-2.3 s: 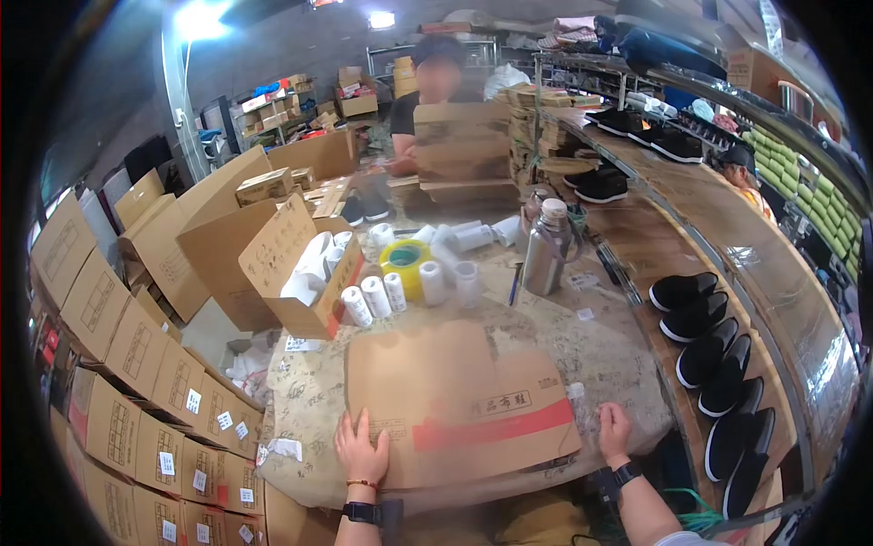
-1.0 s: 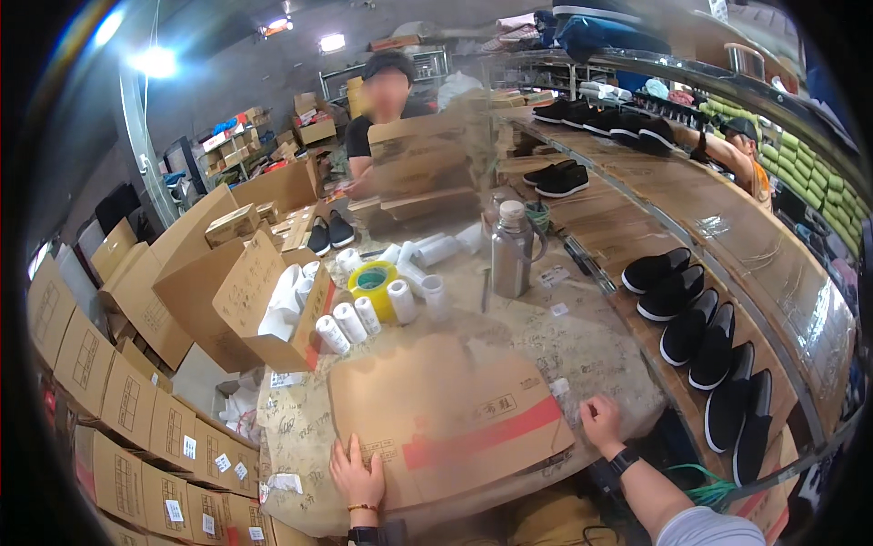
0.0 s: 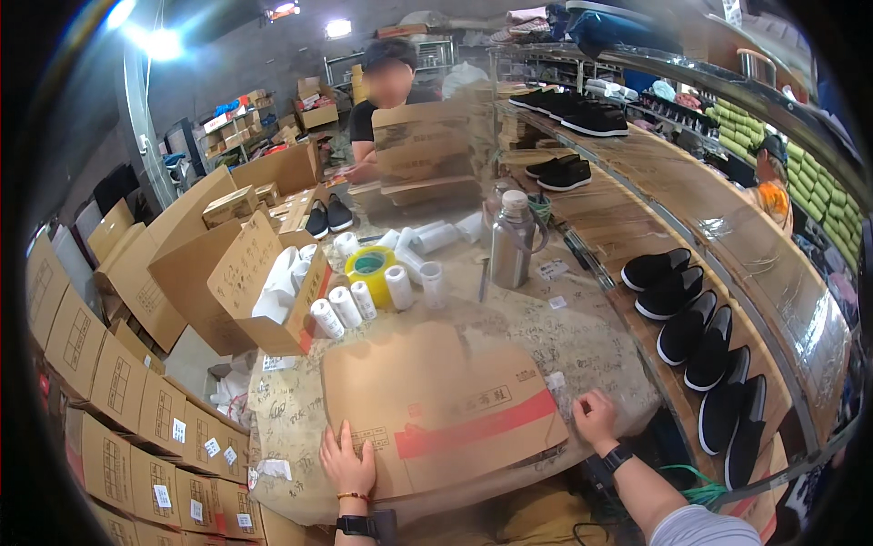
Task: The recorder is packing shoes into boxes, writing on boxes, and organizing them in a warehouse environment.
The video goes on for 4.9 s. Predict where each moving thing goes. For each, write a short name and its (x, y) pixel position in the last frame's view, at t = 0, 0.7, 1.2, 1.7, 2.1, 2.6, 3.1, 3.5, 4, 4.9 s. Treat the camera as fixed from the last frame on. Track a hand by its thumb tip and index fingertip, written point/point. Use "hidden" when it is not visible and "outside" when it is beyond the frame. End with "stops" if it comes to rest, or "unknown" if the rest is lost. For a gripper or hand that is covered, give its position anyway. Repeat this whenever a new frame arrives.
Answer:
blue pen: (484, 278) (484, 278) (484, 278) (485, 283) (486, 301) (460, 331) (462, 339) (455, 358) (518, 392) (491, 390)
left hand: (367, 447)/(342, 424) (367, 446)/(342, 422) (367, 420)/(339, 401) (372, 418)/(344, 398) (370, 414)/(343, 395) (374, 413)/(347, 395) (372, 415)/(344, 397) (365, 418)/(339, 398) (365, 415)/(340, 399) (352, 407)/(335, 393)
right hand: (577, 401)/(583, 405) (578, 400)/(584, 402) (514, 319)/(518, 319) (493, 290)/(500, 276) (482, 300)/(477, 300) (480, 290)/(475, 329) (469, 319)/(449, 336) (447, 360)/(444, 350) (511, 397)/(511, 377) (488, 389)/(494, 381)

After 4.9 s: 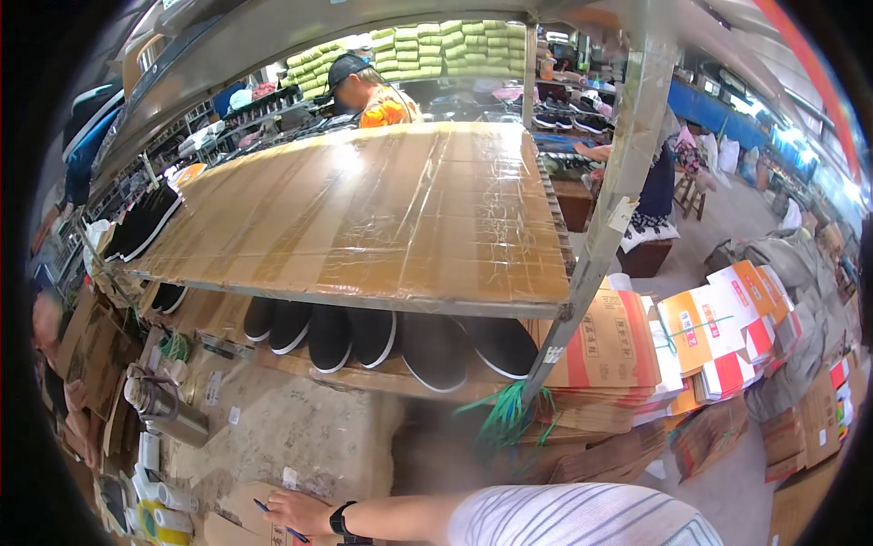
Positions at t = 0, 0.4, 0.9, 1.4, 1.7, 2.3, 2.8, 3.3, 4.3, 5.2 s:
blue pen: (281, 521) (282, 520) (291, 522) (293, 518) (254, 501) (232, 526) stops
right hand: (279, 524)/(273, 516) (279, 523)/(273, 516) (290, 524)/(276, 516) (295, 512)/(282, 509) (252, 503)/(247, 499) (231, 531)/(231, 527) (233, 534)/(241, 532) (238, 545)/(244, 541) (236, 541)/(243, 539) (234, 537)/(241, 536)

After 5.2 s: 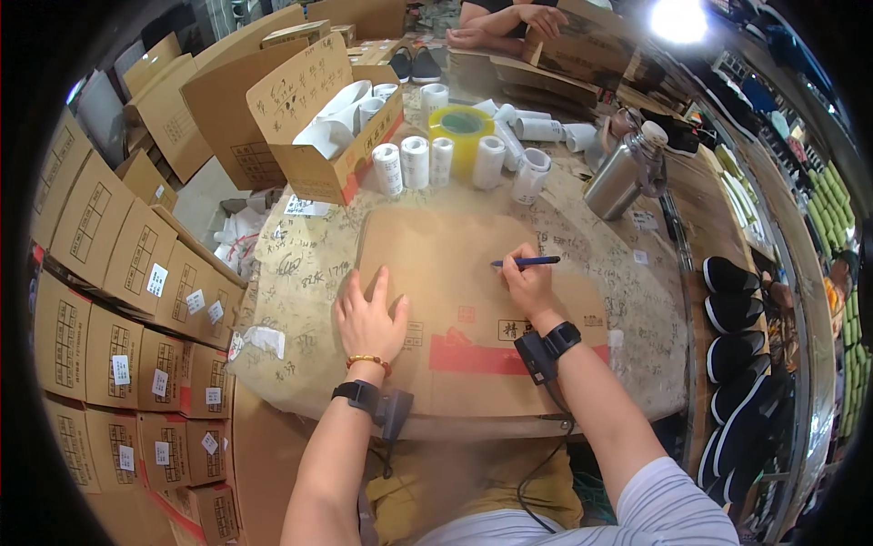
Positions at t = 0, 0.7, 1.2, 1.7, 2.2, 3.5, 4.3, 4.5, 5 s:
blue pen: (527, 261) (537, 259) (534, 261) (528, 263) (545, 258) (544, 258) (543, 255) (564, 256) (538, 286)
right hand: (509, 255)/(511, 264) (517, 257)/(519, 266) (514, 259)/(516, 270) (510, 260)/(511, 271) (520, 254)/(520, 264) (525, 252)/(529, 259) (529, 250)/(531, 261) (543, 247)/(541, 256) (520, 281)/(523, 284)

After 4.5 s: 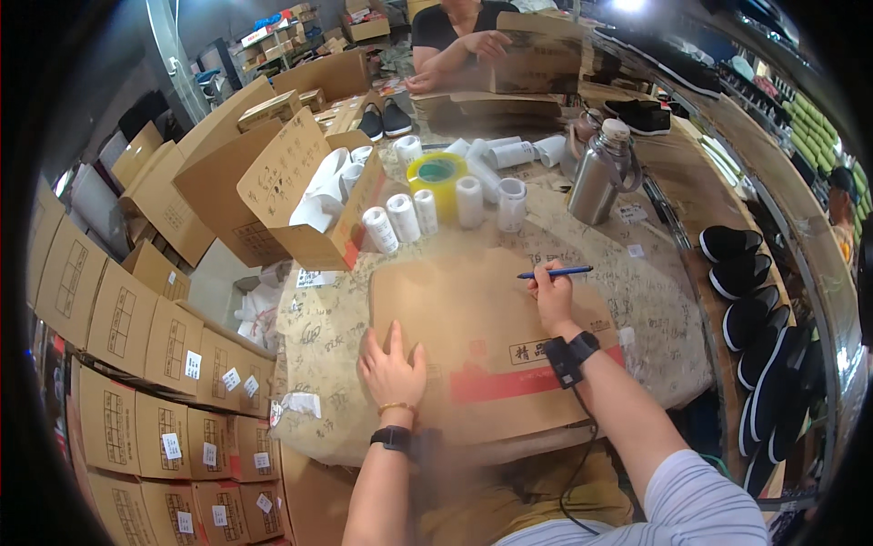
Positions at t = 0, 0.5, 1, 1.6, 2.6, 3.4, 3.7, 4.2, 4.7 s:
blue pen: (555, 272) (538, 306) (529, 312) (547, 305) (526, 312) (625, 366) (620, 371) (639, 359) (572, 265)
left hand: (416, 350)/(391, 324) (416, 349)/(391, 323) (415, 349)/(391, 323) (414, 349)/(391, 323) (408, 349)/(384, 324) (395, 343)/(379, 321) (392, 337)/(371, 317) (387, 346)/(372, 328) (405, 353)/(389, 334)
right hand: (534, 268)/(534, 277) (520, 305)/(524, 307) (510, 314)/(511, 315) (525, 308)/(526, 314) (511, 309)/(512, 310) (613, 359)/(615, 353) (610, 364)/(614, 363) (633, 345)/(636, 336) (570, 274)/(573, 285)

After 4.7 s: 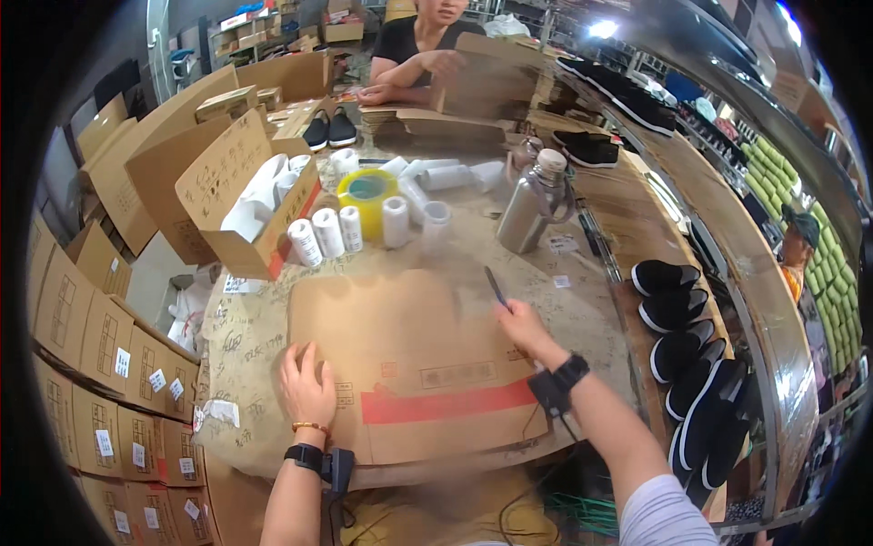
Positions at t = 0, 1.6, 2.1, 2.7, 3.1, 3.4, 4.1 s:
blue pen: (498, 292) (476, 237) stops
left hand: (324, 367)/(309, 347) (302, 410)/(288, 377) (318, 509)/(304, 487) outside outside (314, 541)/(294, 518) (306, 439)/(284, 411)
right hand: (495, 301)/(497, 311) (480, 262)/(492, 246) (446, 330)/(454, 337) (446, 316)/(449, 311) (450, 317)/(456, 320) (466, 352)/(460, 343) (499, 433)/(526, 395)

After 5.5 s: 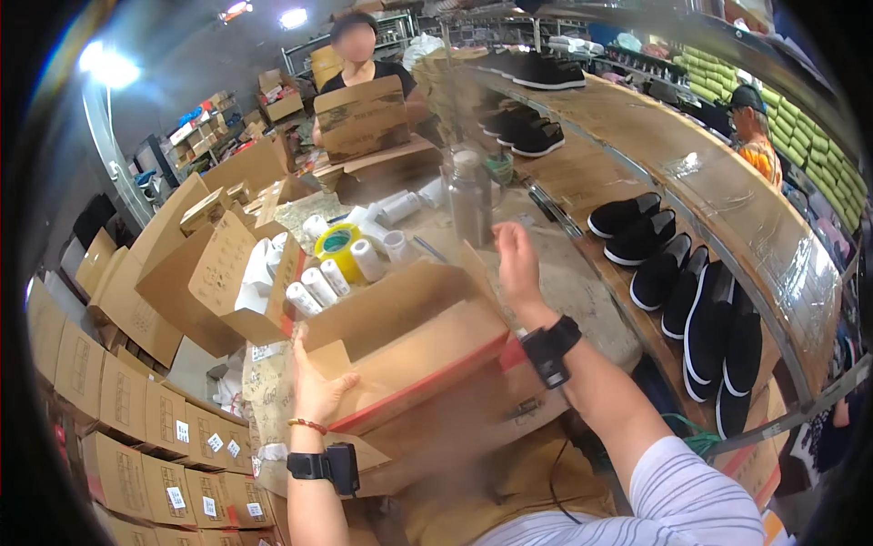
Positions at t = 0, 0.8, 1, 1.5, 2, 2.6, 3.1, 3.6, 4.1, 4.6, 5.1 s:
brown shoebox with red stripe: (402, 348) (404, 371) (416, 380) (399, 349) (384, 360) (384, 360) (384, 360) (384, 360) (390, 357) (397, 369) (403, 372)
black slip-on shoe: (708, 325) (708, 325) (708, 325) (699, 325) (502, 361) (433, 359) (430, 374) (395, 383) (395, 383) hidden hidden
black slip-on shoe: (742, 344) (742, 344) (742, 344) (734, 333) (576, 327) (530, 354) (521, 362) (397, 278) (407, 342) hidden hidden
left hand: (347, 379)/(302, 333) (346, 374)/(328, 341) (365, 398)/(350, 363) (399, 415)/(395, 394) (500, 421)/(488, 382) (398, 390)/(395, 360) (407, 396)/(406, 377) (298, 365)/(267, 345) (359, 376)/(294, 347) (359, 397)/(355, 350) (412, 398)/(383, 344)
right hand: (465, 270)/(467, 260) (484, 318)/(486, 299) (536, 345)/(538, 327) (711, 311)/(721, 310) (591, 315)/(562, 325) (520, 350)/(502, 344) (515, 363)/(494, 353) (444, 308)/(447, 310) (477, 295)/(479, 275) (471, 348)/(433, 304) (454, 348)/(438, 312)

